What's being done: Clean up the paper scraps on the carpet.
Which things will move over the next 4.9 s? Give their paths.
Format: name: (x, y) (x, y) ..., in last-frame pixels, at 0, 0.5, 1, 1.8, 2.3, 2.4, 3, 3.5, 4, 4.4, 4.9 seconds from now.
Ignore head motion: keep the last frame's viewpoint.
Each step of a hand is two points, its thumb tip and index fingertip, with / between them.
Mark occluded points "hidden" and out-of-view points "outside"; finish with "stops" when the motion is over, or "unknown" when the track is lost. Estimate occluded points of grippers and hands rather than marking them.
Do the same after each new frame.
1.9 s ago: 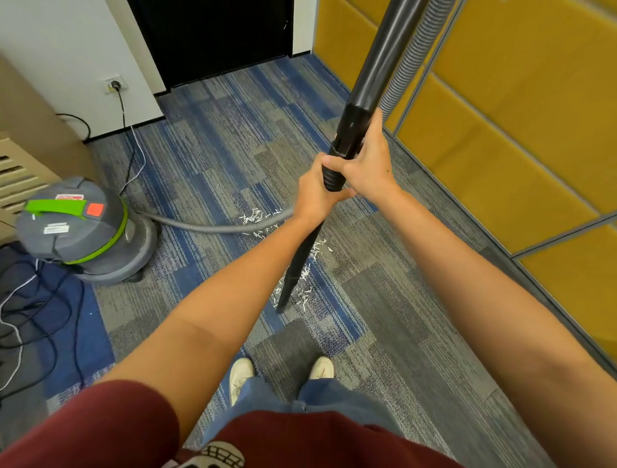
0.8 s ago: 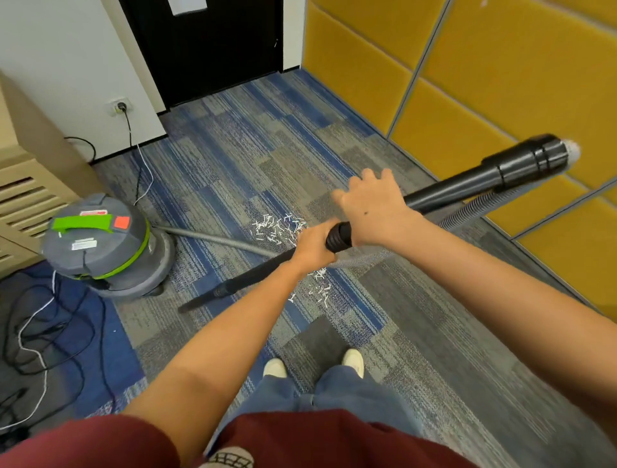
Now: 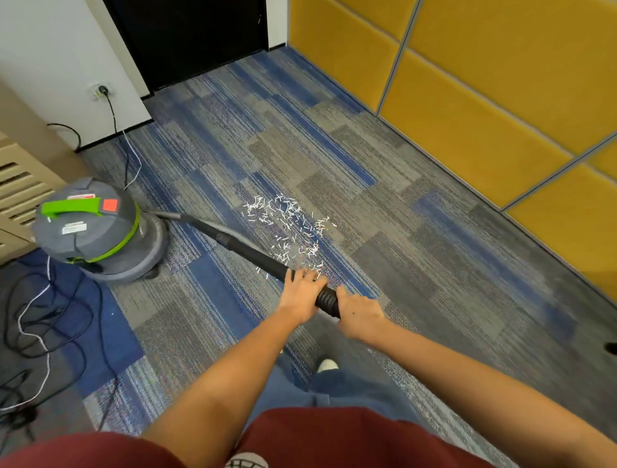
black vacuum wand with grey hose: (328, 301) (360, 312) (359, 314) (335, 337) (328, 355) (327, 358) (342, 342) (322, 338) (335, 330) (315, 330) (313, 330)
left hand: (314, 301)/(324, 278) (339, 311)/(357, 289) (342, 314)/(352, 283) (332, 343)/(334, 321) (328, 359)/(330, 338) (327, 361)/(328, 340) (343, 345)/(345, 325) (316, 338)/(322, 313) (334, 340)/(331, 307) (317, 339)/(316, 303) (313, 342)/(315, 314)
right hand: (341, 316)/(340, 294) (365, 337)/(373, 314) (366, 345)/(370, 319) (348, 378)/(341, 325) (346, 385)/(328, 338) (345, 388)/(327, 341) (351, 367)/(341, 320) (338, 366)/(326, 317) (348, 363)/(340, 317) (329, 362)/(317, 311) (319, 361)/(316, 311)

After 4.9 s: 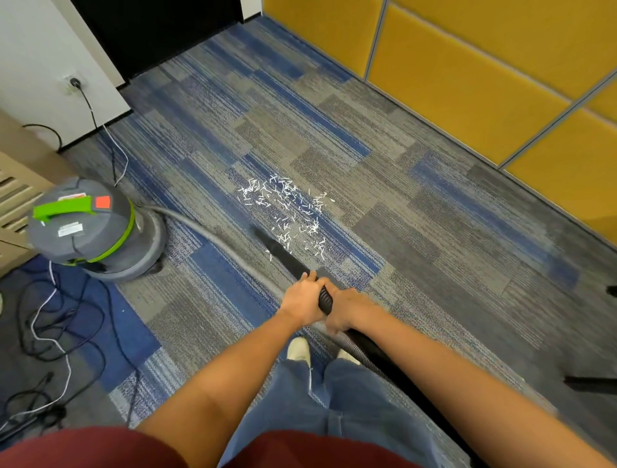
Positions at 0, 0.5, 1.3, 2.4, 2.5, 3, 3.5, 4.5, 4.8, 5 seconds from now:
black vacuum wand with grey hose: (325, 301) (345, 305) (365, 314) (376, 325) (381, 322) (382, 336) (396, 340) (419, 352) (425, 348) (430, 345)
left hand: (325, 312)/(324, 285) (349, 316)/(345, 290) (360, 320)/(365, 305) (374, 333)/(375, 314) (379, 329)/(380, 314) (379, 340)/(379, 325) (400, 345)/(395, 330) (414, 356)/(415, 342) (430, 356)/(425, 337) (433, 353)/(432, 333)
right hand: (335, 329)/(326, 282) (355, 333)/(345, 282) (382, 356)/(375, 300) (398, 351)/(381, 304) (404, 346)/(386, 303) (409, 364)/(391, 321) (424, 367)/(402, 317) (455, 387)/(431, 336) (459, 382)/(433, 332) (462, 380)/(436, 324)

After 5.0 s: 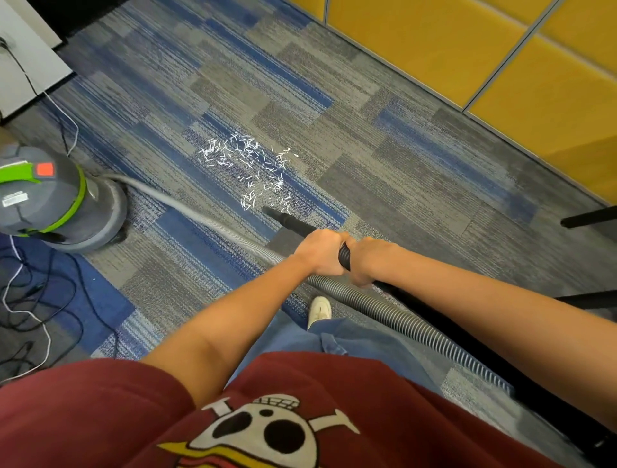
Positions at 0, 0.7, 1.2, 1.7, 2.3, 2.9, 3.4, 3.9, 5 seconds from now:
black vacuum wand with grey hose: (344, 257) (315, 244) (320, 238) (319, 235) (301, 237) (302, 233) (282, 235) (319, 260) (311, 253)
left hand: (349, 264)/(350, 249) (324, 256)/(320, 240) (331, 250)/(326, 233) (329, 245)/(324, 229) (311, 247)/(308, 232) (311, 246)/(307, 232) (288, 245)/(289, 235) (322, 272)/(326, 258) (321, 270)/(321, 248)
right hand: (364, 280)/(349, 237) (334, 262)/(326, 234) (339, 257)/(327, 225) (335, 254)/(325, 217) (317, 259)/(307, 222) (316, 256)/(313, 224) (291, 255)/(292, 222) (323, 274)/(325, 239) (312, 282)/(319, 250)

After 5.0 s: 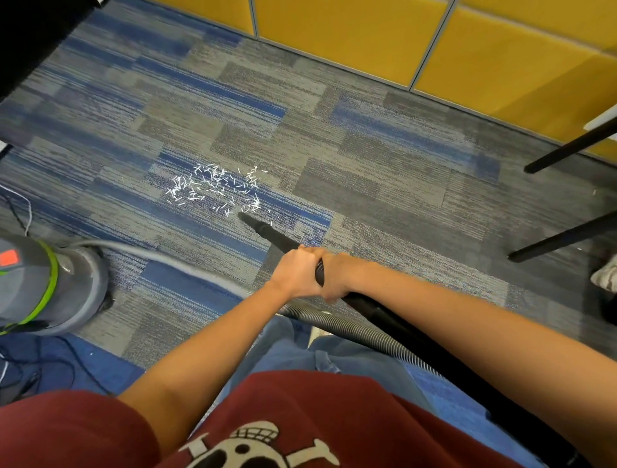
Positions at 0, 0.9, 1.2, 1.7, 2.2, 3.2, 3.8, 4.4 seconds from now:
black vacuum wand with grey hose: (320, 273) (351, 265) (347, 275) (331, 277) (317, 271) (347, 287) (355, 293) (342, 286)
left hand: (334, 287)/(327, 265) (357, 288)/(356, 260) (361, 296)/(348, 267) (346, 293)/(334, 267) (327, 288)/(322, 266) (362, 302)/(349, 270) (373, 308)/(358, 282) (356, 296)/(344, 276)
right hand: (331, 304)/(327, 268) (354, 287)/(356, 260) (356, 302)/(354, 278) (345, 302)/(343, 283) (326, 297)/(327, 284) (361, 316)/(359, 262) (367, 320)/(372, 313) (355, 311)/(355, 298)

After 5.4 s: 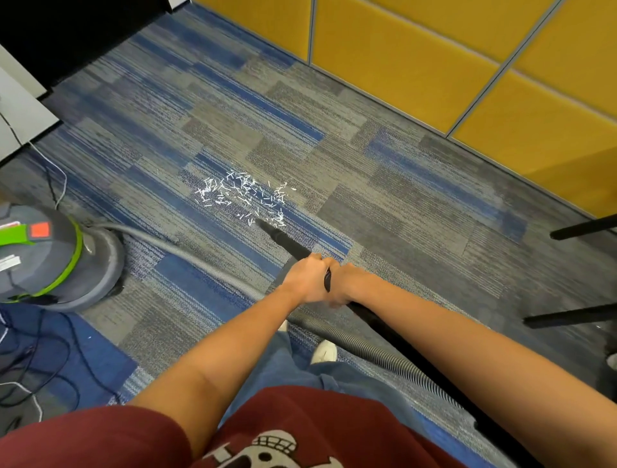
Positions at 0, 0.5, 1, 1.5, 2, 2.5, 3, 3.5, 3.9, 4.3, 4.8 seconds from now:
black vacuum wand with grey hose: (328, 280) (312, 277) (302, 264) (300, 263) (258, 248) (278, 228) (284, 216) (270, 202) (258, 204) (238, 222) (239, 218)
left hand: (335, 294)/(329, 272) (321, 288)/(314, 270) (307, 272)/(305, 250) (302, 273)/(303, 253) (265, 262)/(264, 243) (278, 240)/(278, 227) (287, 227)/(286, 212) (270, 211)/(270, 200) (258, 213)/(257, 201) (243, 230)/(242, 215) (242, 226)/(244, 211)
right hand: (332, 307)/(333, 268) (316, 298)/(316, 268) (310, 283)/(305, 246) (300, 285)/(302, 250) (257, 272)/(261, 243) (283, 240)/(279, 209) (296, 228)/(284, 198) (278, 212)/(268, 183) (266, 212)/(254, 190) (243, 228)/(237, 199) (241, 226)/(237, 194)

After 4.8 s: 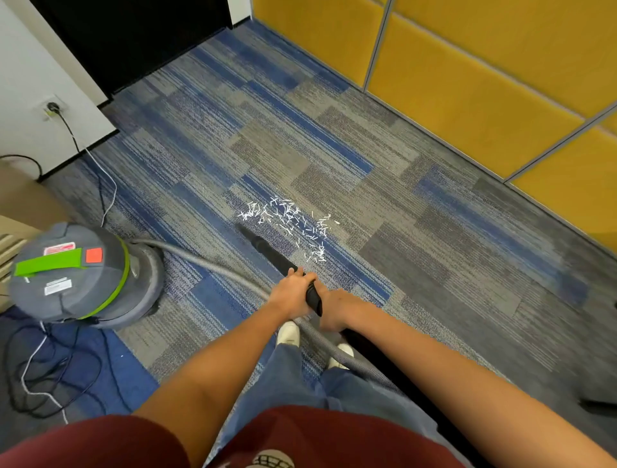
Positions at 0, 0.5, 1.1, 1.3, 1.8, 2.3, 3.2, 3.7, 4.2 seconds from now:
black vacuum wand with grey hose: (313, 299) (300, 284) (309, 280) (307, 277) (295, 279) (297, 271) (313, 244) (312, 243) (328, 242)
left hand: (312, 304)/(314, 285) (298, 290)/(302, 273) (306, 282)/(309, 270) (303, 279)/(307, 267) (295, 285)/(296, 267) (297, 279)/(300, 261) (314, 254)/(318, 236) (315, 250)/(317, 238) (330, 249)/(332, 236)
right hand: (323, 321)/(316, 276) (308, 309)/(301, 266) (314, 302)/(305, 266) (311, 297)/(304, 261) (299, 303)/(292, 261) (298, 292)/(294, 254) (322, 264)/(318, 235) (322, 258)/(312, 223) (339, 256)/(328, 223)

